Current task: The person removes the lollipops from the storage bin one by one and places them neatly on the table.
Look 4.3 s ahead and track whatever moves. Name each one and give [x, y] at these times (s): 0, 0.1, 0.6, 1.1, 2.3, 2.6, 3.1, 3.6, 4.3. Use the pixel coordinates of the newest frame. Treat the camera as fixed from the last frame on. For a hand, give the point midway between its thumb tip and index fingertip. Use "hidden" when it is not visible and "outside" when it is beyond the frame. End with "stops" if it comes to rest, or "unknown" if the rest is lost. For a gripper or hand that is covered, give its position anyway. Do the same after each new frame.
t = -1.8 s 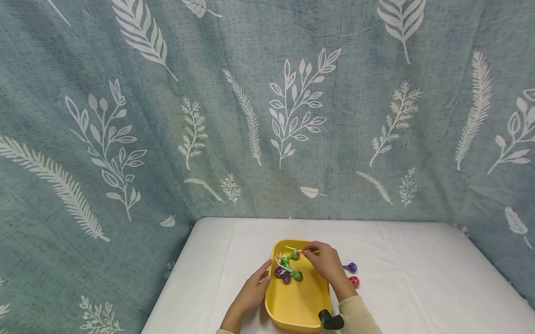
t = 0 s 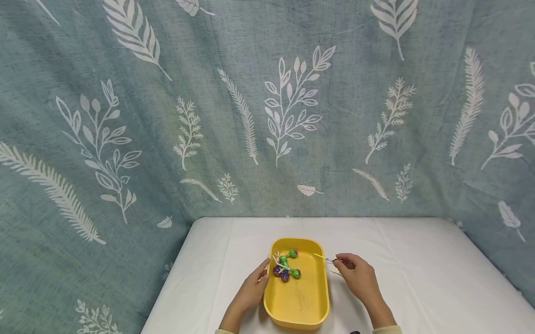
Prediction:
red lollipop with yellow stick: [331, 260] [334, 261] [343, 265] [345, 275] [344, 287] stops
right hand: [340, 255] [343, 256] [352, 264] [354, 273] [354, 280] [355, 277] [352, 266] [343, 254] [334, 249]

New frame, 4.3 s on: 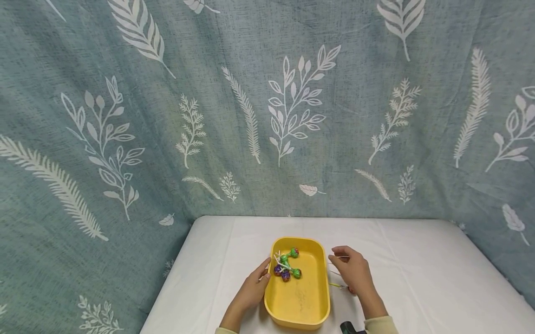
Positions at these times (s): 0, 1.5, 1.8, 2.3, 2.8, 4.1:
right hand: [335, 250] [316, 244] [312, 243] [307, 244] [303, 244] [300, 250]

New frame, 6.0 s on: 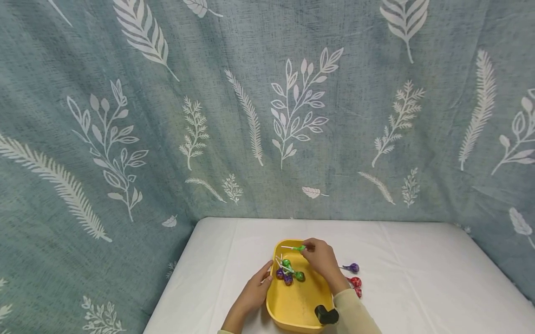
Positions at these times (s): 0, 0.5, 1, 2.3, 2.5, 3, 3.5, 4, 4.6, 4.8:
green lollipop with white stick: [299, 249] [303, 249] [310, 249] [335, 266] [339, 270] [347, 279] [353, 285] [353, 294] [352, 300] [352, 299]
right hand: [307, 245] [311, 245] [317, 246] [342, 262] [345, 266] [354, 274] [359, 281] [359, 290] [359, 296] [360, 296]

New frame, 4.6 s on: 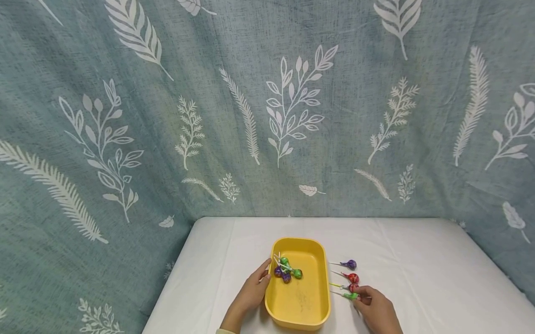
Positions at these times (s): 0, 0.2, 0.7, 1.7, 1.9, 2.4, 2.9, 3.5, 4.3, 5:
right hand: [357, 292] [357, 292] [357, 293] [348, 274] [344, 268] [335, 261] [324, 256] [316, 253] [308, 251] [303, 255]

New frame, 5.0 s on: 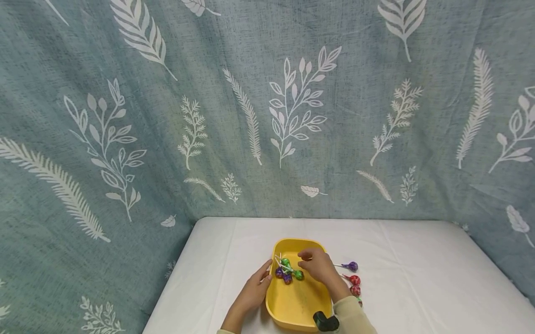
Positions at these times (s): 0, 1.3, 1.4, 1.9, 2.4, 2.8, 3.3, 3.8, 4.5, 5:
green lollipop with white stick: [297, 274] [294, 272] [294, 272] [293, 265] [297, 264] [300, 265] [306, 267] [313, 269] [321, 273] [329, 278]
right hand: [305, 256] [300, 270] [300, 270] [300, 263] [301, 262] [306, 262] [312, 263] [318, 265] [325, 267] [333, 272]

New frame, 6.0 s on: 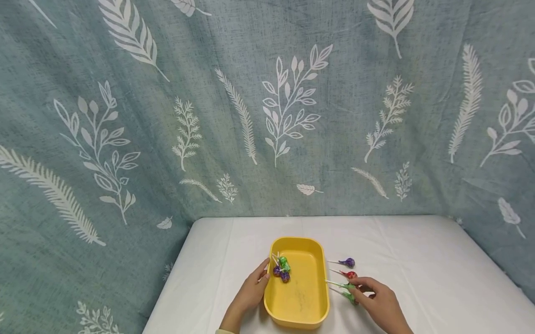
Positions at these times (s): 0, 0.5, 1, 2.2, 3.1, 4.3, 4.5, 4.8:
green lollipop with white stick: [347, 287] [349, 297] [348, 307] stops
right hand: [352, 281] [353, 291] [352, 300] [354, 283] [336, 265] [314, 254] [311, 254] [307, 252]

